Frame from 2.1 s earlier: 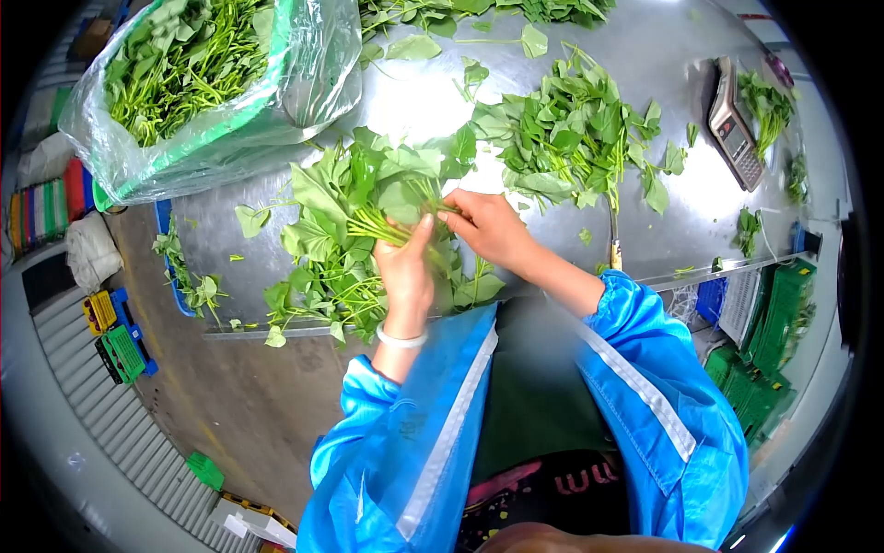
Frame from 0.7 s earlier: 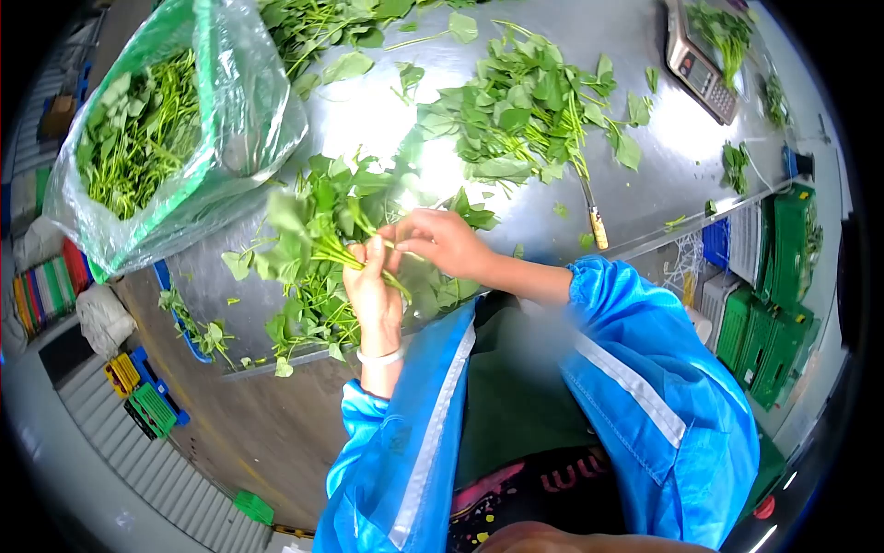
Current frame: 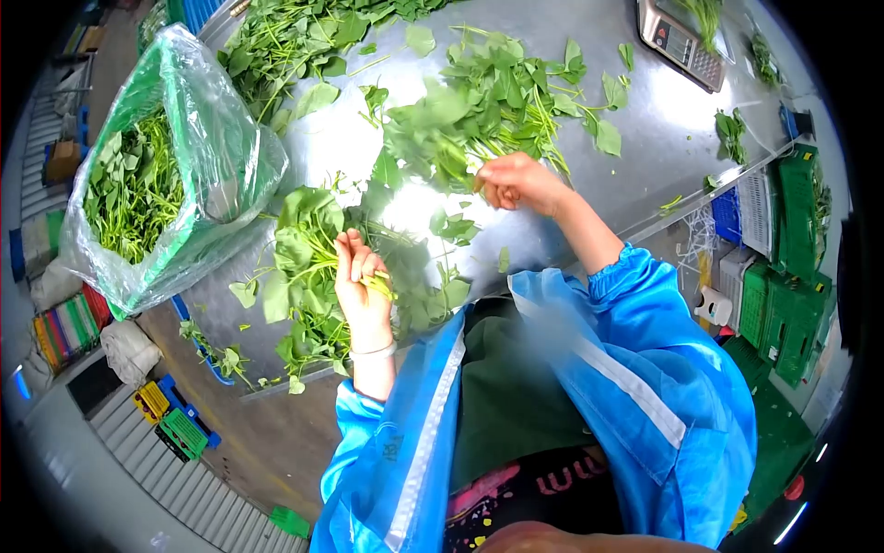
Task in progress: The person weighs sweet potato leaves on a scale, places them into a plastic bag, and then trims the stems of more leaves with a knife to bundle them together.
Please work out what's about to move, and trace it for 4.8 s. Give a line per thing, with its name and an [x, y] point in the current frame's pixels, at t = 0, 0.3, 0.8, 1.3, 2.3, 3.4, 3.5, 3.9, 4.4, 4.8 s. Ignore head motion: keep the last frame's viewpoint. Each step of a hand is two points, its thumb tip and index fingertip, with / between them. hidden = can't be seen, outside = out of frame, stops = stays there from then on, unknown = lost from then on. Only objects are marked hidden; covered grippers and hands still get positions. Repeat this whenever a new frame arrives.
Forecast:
bunch of sweet potato leaves: [320, 249] [332, 253] [349, 241] [310, 269] [345, 242] [334, 255] [309, 260] [322, 249] [351, 222] [356, 229]
small handful of sweet potato shoots: [435, 138] [392, 160] stops
leafy sweet potato sprig: hidden hidden hidden hidden [385, 196] [455, 162] [465, 150] [479, 134] hidden hidden
leafy sweet potato sprig: hidden hidden hidden hidden hidden hidden hidden hidden [427, 218] [468, 154]
left hand: [332, 246]/[339, 234] [365, 241]/[367, 234] [401, 247]/[388, 234] [329, 262]/[330, 252] [407, 238]/[396, 237] [375, 239]/[370, 241] [337, 247]/[335, 250] [346, 247]/[345, 232] [419, 247]/[412, 246] [402, 247]/[383, 255]
right hand: [482, 174]/[484, 187] [454, 220]/[461, 225] [414, 257]/[419, 253] [432, 234]/[436, 234] [424, 241]/[430, 240] [434, 218]/[434, 221] [448, 210]/[447, 210] [481, 169]/[481, 162] [445, 216]/[445, 212] [453, 173]/[453, 157]

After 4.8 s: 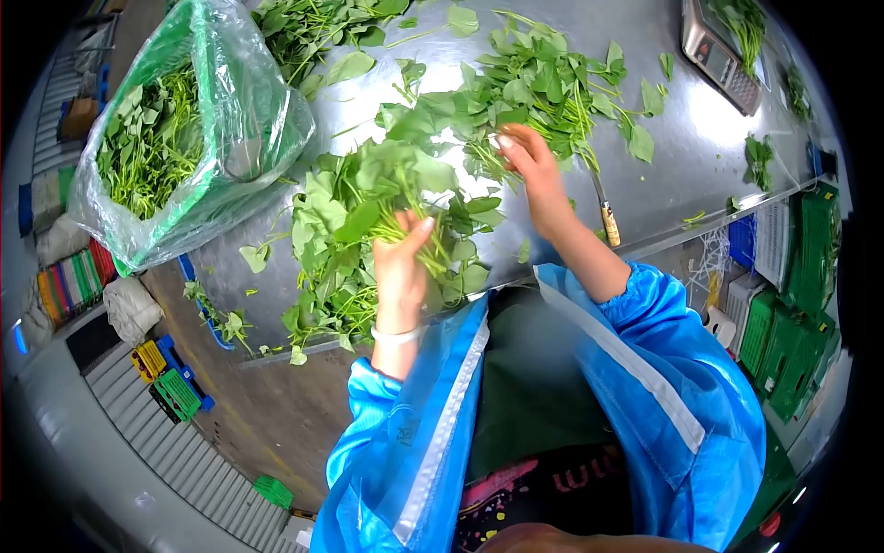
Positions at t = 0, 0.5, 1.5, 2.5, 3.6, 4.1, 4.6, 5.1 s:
bunch of sweet potato leaves: [384, 200] [333, 222] [347, 211] [357, 212] [372, 192] [374, 204] [365, 203] [382, 199]
small handful of sweet potato shoots: [442, 124] [442, 124] [444, 127] [400, 144] hidden hidden hidden hidden
leafy sweet potato sprig: [508, 138] [536, 142] hidden hidden hidden hidden hidden hidden
left hand: [431, 224]/[409, 230] [369, 217]/[361, 224] [361, 221]/[365, 212] [394, 210]/[386, 214] [423, 201]/[410, 204] [423, 211]/[411, 209] [415, 211]/[402, 199] [429, 214]/[416, 214]
right hand: [492, 155]/[492, 139] [509, 154]/[494, 171] [497, 177]/[501, 171] [447, 204]/[445, 207] [456, 220]/[465, 212] [452, 203]/[449, 197] [442, 225]/[444, 209] [445, 220]/[440, 217]

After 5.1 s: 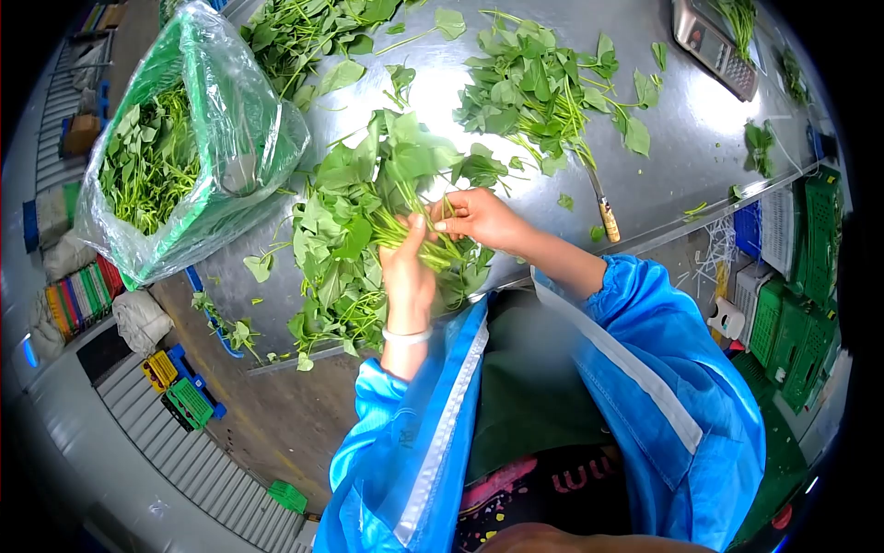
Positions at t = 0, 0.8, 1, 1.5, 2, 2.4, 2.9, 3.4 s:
bunch of sweet potato leaves: [373, 207] [380, 202] [361, 214] [359, 201] [407, 171] [423, 186] [439, 206] [439, 228]
leafy sweet potato sprig: hidden [425, 186] [458, 130] [526, 83] hidden hidden hidden hidden
small cluster of sweet potato stems: hidden hidden hidden hidden [499, 121] [510, 127] [533, 155] [557, 173]
left hand: [420, 220]/[408, 220] [423, 217]/[421, 207] [394, 213]/[394, 210] [378, 212]/[385, 206] [466, 186]/[452, 184] [492, 192]/[478, 192] [501, 205]/[489, 198] [496, 241]/[480, 228]
right hand: [436, 225]/[432, 222] [442, 228]/[452, 219] [466, 190]/[472, 185] [551, 111]/[554, 104] [519, 171]/[529, 166] [540, 165]/[545, 165] [564, 176]/[560, 174] [566, 209]/[559, 221]

